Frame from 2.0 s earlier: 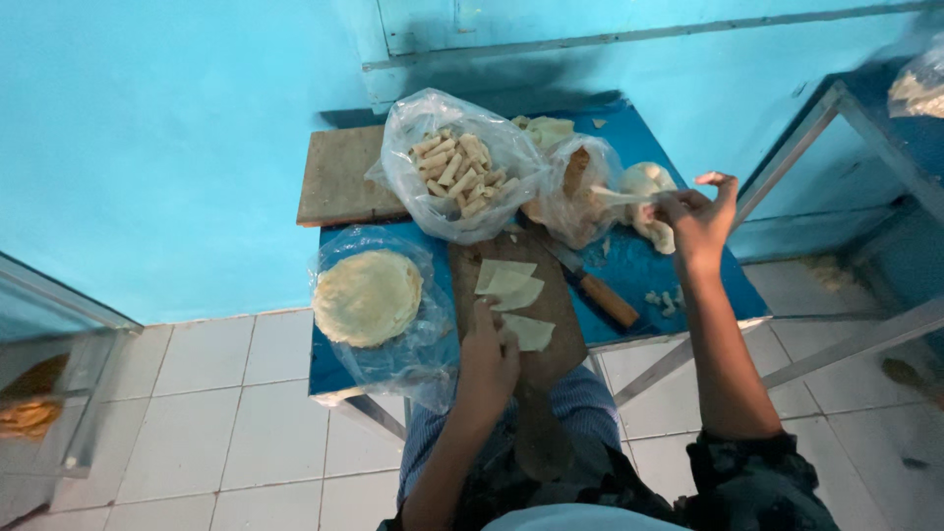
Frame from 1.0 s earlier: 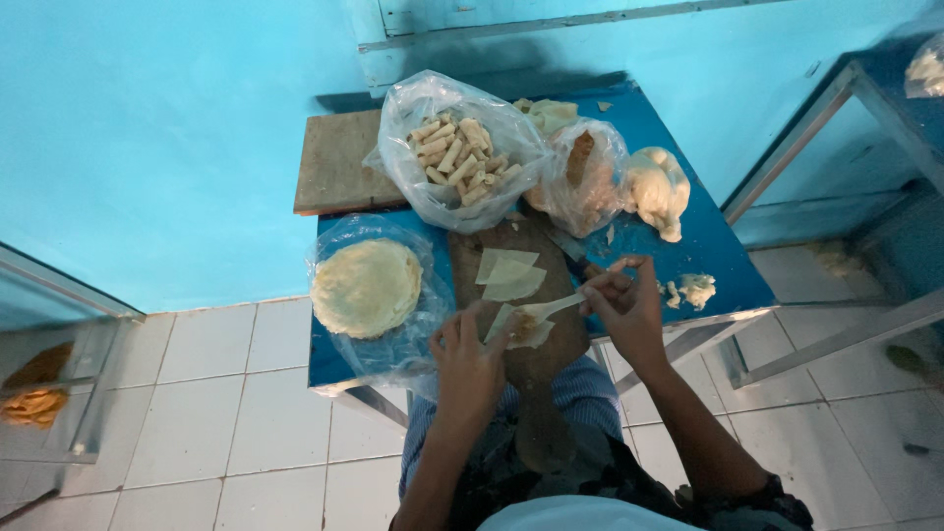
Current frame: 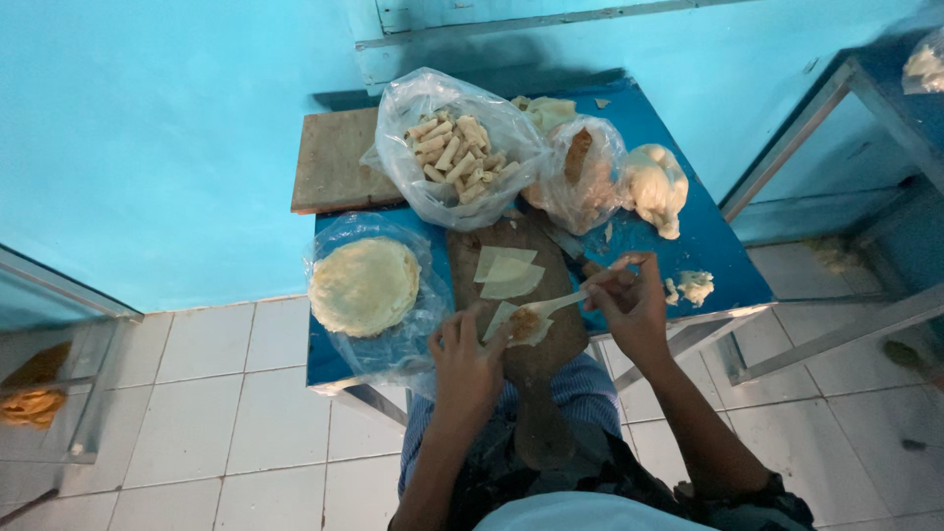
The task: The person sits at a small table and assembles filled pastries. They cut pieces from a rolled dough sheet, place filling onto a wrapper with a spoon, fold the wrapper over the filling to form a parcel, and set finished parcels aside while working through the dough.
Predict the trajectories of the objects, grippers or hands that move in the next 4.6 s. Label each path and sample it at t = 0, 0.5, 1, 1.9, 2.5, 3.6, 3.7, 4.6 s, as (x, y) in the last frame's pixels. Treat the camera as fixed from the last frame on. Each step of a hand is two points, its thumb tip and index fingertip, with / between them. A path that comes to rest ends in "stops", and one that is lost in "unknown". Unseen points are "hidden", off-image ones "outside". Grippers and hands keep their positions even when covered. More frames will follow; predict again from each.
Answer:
white plastic spoon: (556, 304) (619, 180) (581, 183) stops
cut wrapper piece: (519, 326) (516, 325) (519, 324) (510, 318) (510, 319) (509, 312) stops
left hand: (493, 350)/(506, 321) (494, 348)/(475, 329) (494, 338)/(486, 331) (506, 340)/(504, 327) (509, 347)/(507, 330) (507, 329)/(507, 319) (508, 333)/(508, 323) (496, 322)/(498, 314)
right hand: (596, 286)/(618, 263) (661, 180)/(695, 161) (551, 335)/(562, 293) (527, 348)/(528, 319) (530, 331)/(531, 311) (522, 331)/(512, 289) (523, 329)/(513, 280) (517, 321)/(501, 284)

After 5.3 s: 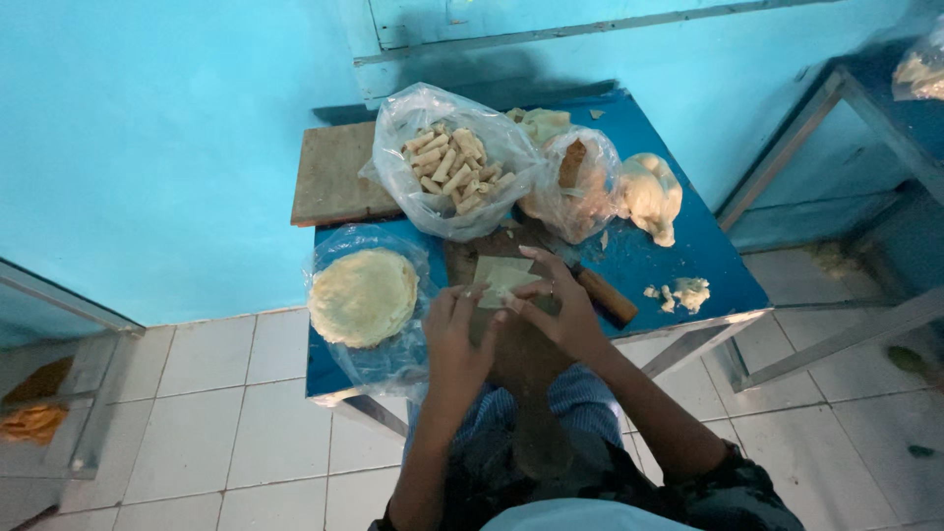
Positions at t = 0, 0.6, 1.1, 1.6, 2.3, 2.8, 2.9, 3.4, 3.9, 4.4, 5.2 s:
white plastic spoon: (575, 192) hidden hidden (597, 179) (534, 332) (571, 255) (598, 192) (576, 196) stops
cut wrapper piece: (506, 298) (487, 198) hidden hidden hidden hidden hidden hidden hidden hidden hidden
cut wrapper piece: (507, 285) (507, 285) (513, 287) (514, 307) (510, 343) (511, 342) (512, 343) (513, 343) (503, 336) (502, 337) (496, 329)
left hand: (498, 315)/(485, 287) (493, 302)/(474, 283) (490, 301)/(481, 289) (497, 318)/(491, 302) (488, 353)/(477, 339) (490, 351)/(481, 341) (491, 350)/(485, 341) (499, 356)/(499, 351) (504, 359)/(500, 346) (507, 374)/(502, 353) (491, 348)/(492, 339)
right hand: (515, 305)/(524, 259) (530, 218)/(519, 164) (571, 191)/(582, 160) (632, 175)/(654, 150) (580, 341)/(583, 325) (620, 294)/(618, 281) (627, 213)/(641, 195) (537, 344)/(543, 296) (525, 354)/(529, 326) (530, 361)/(516, 335) (510, 346)/(501, 319)

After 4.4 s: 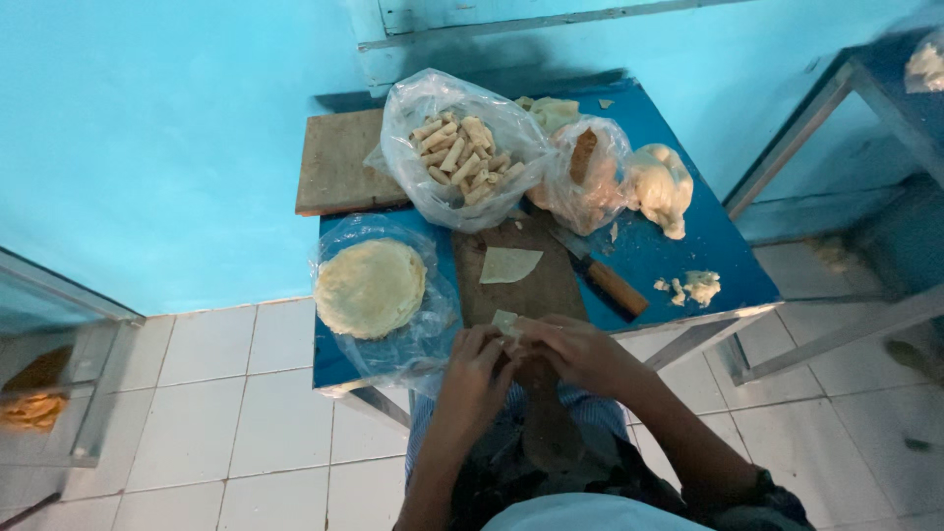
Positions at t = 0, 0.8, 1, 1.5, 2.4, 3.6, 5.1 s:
white plastic spoon: (586, 186) (586, 186) (586, 186) (586, 186) (586, 186) hidden (611, 201)
cut wrapper piece: (507, 329) (501, 321) (501, 324) (497, 320) (489, 295) hidden hidden
cut wrapper piece: (509, 264) (509, 264) (509, 264) (509, 264) (509, 264) (511, 261) (514, 320)
left hand: (512, 366)/(507, 345) (496, 340)/(497, 331) (502, 347)/(499, 342) (488, 335)/(493, 326) (484, 311)/(471, 279) (495, 271)/(482, 249) (499, 322)/(482, 294)
right hand: (535, 353)/(521, 326) (515, 337)/(507, 311) (514, 344)/(498, 310) (508, 332)/(492, 297) (496, 303)/(502, 248) (568, 175)/(578, 144) (664, 202)/(693, 183)

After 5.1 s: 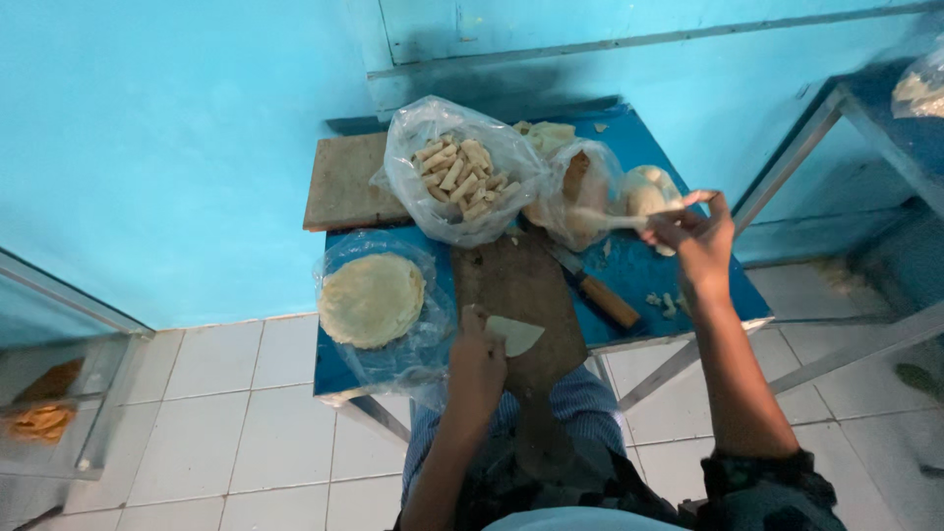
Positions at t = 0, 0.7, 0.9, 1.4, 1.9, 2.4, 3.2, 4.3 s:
white plastic spoon: (608, 220) (523, 338) (515, 348) (608, 210) (577, 190) stops
cut wrapper piece: (512, 335) (497, 345) (499, 343) (498, 344) (508, 344) (509, 344) (492, 338) (490, 337)
left hand: (499, 337)/(482, 310) (470, 363)/(454, 318) (466, 363)/(454, 320) (462, 363)/(457, 321) (478, 360)/(476, 326) (496, 360)/(496, 335) (493, 363)/(492, 351) (491, 365)/(492, 350)
right hand: (660, 221)/(688, 203) (568, 349)/(582, 336) (574, 370)/(575, 365) (645, 227)/(664, 218) (535, 351)/(537, 309) (528, 347)/(537, 305) (511, 361)/(505, 337) (510, 361)/(502, 342)

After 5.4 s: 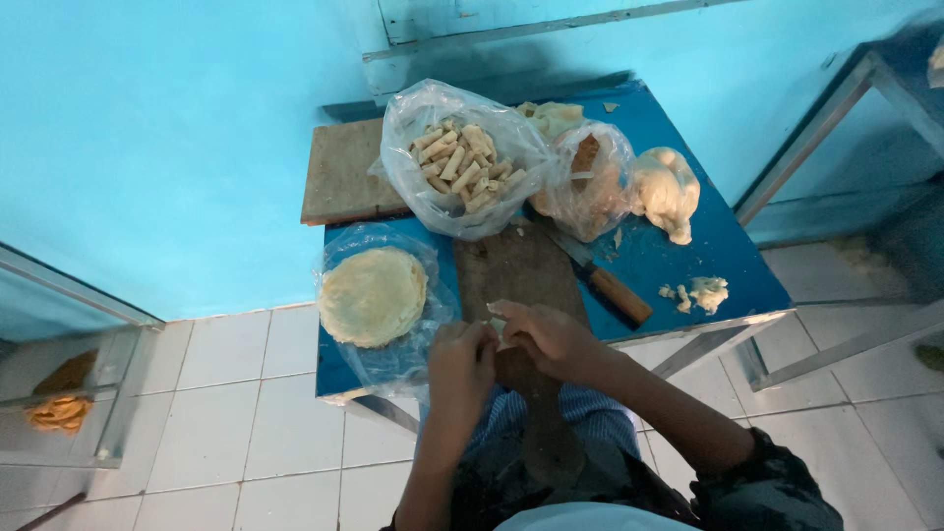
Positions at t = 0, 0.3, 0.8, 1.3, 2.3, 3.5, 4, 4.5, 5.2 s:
cut wrapper piece: (496, 330) (495, 330) (495, 328) (492, 329) (498, 303) hidden hidden hidden hidden
stack of round wrappers: (373, 296) (373, 296) (373, 296) (373, 296) (373, 296) (384, 286) (363, 271) (416, 236) (445, 319)
left hand: (489, 344)/(491, 338) (497, 355)/(492, 346) (485, 344)/(492, 334) (482, 335)/(488, 324) (483, 325)/(472, 294) (420, 365)/(346, 326) (421, 362)/(377, 341) (418, 352)/(392, 327) (430, 343)/(451, 305)
right hand: (514, 339)/(494, 304) (512, 349)/(491, 299) (508, 333)/(495, 268) (502, 341)/(487, 293) (505, 309)/(514, 239) (391, 334)/(338, 279) (393, 271)/(356, 210) (448, 191)/(425, 101) (469, 346)/(473, 283)

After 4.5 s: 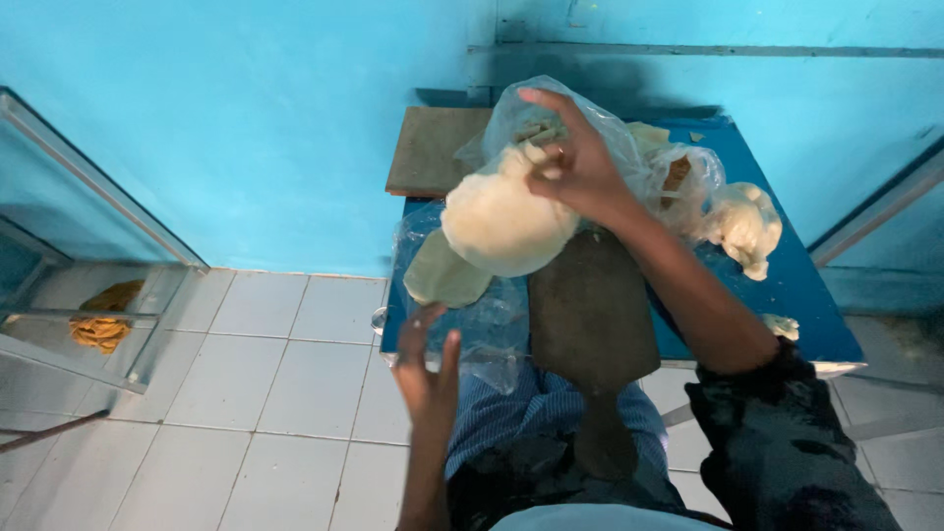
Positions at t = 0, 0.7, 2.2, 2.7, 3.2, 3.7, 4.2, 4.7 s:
stack of round wrappers: (507, 218) (519, 302) (487, 293) (505, 299) stops
round wrapper sheet: hidden (527, 300) (589, 303) (594, 306) (594, 306) (594, 306) (594, 306) hidden
round wrapper sheet: hidden hidden (449, 298) (454, 299) (444, 290) (445, 291) (479, 333) (581, 314)
left hand: (469, 335)/(445, 306) (476, 330)/(499, 299) (496, 330)/(495, 309) (499, 321)/(482, 310) (461, 303)/(461, 296) (452, 298)/(456, 295) (452, 282)/(460, 267) (549, 298)/(546, 268)
right hand: (530, 186)/(528, 97) (518, 339)/(534, 278) (621, 345)/(606, 322) (605, 353)/(595, 328) (596, 342)/(588, 320) (490, 301)/(493, 253) (541, 301)/(521, 223) (611, 281)/(605, 215)

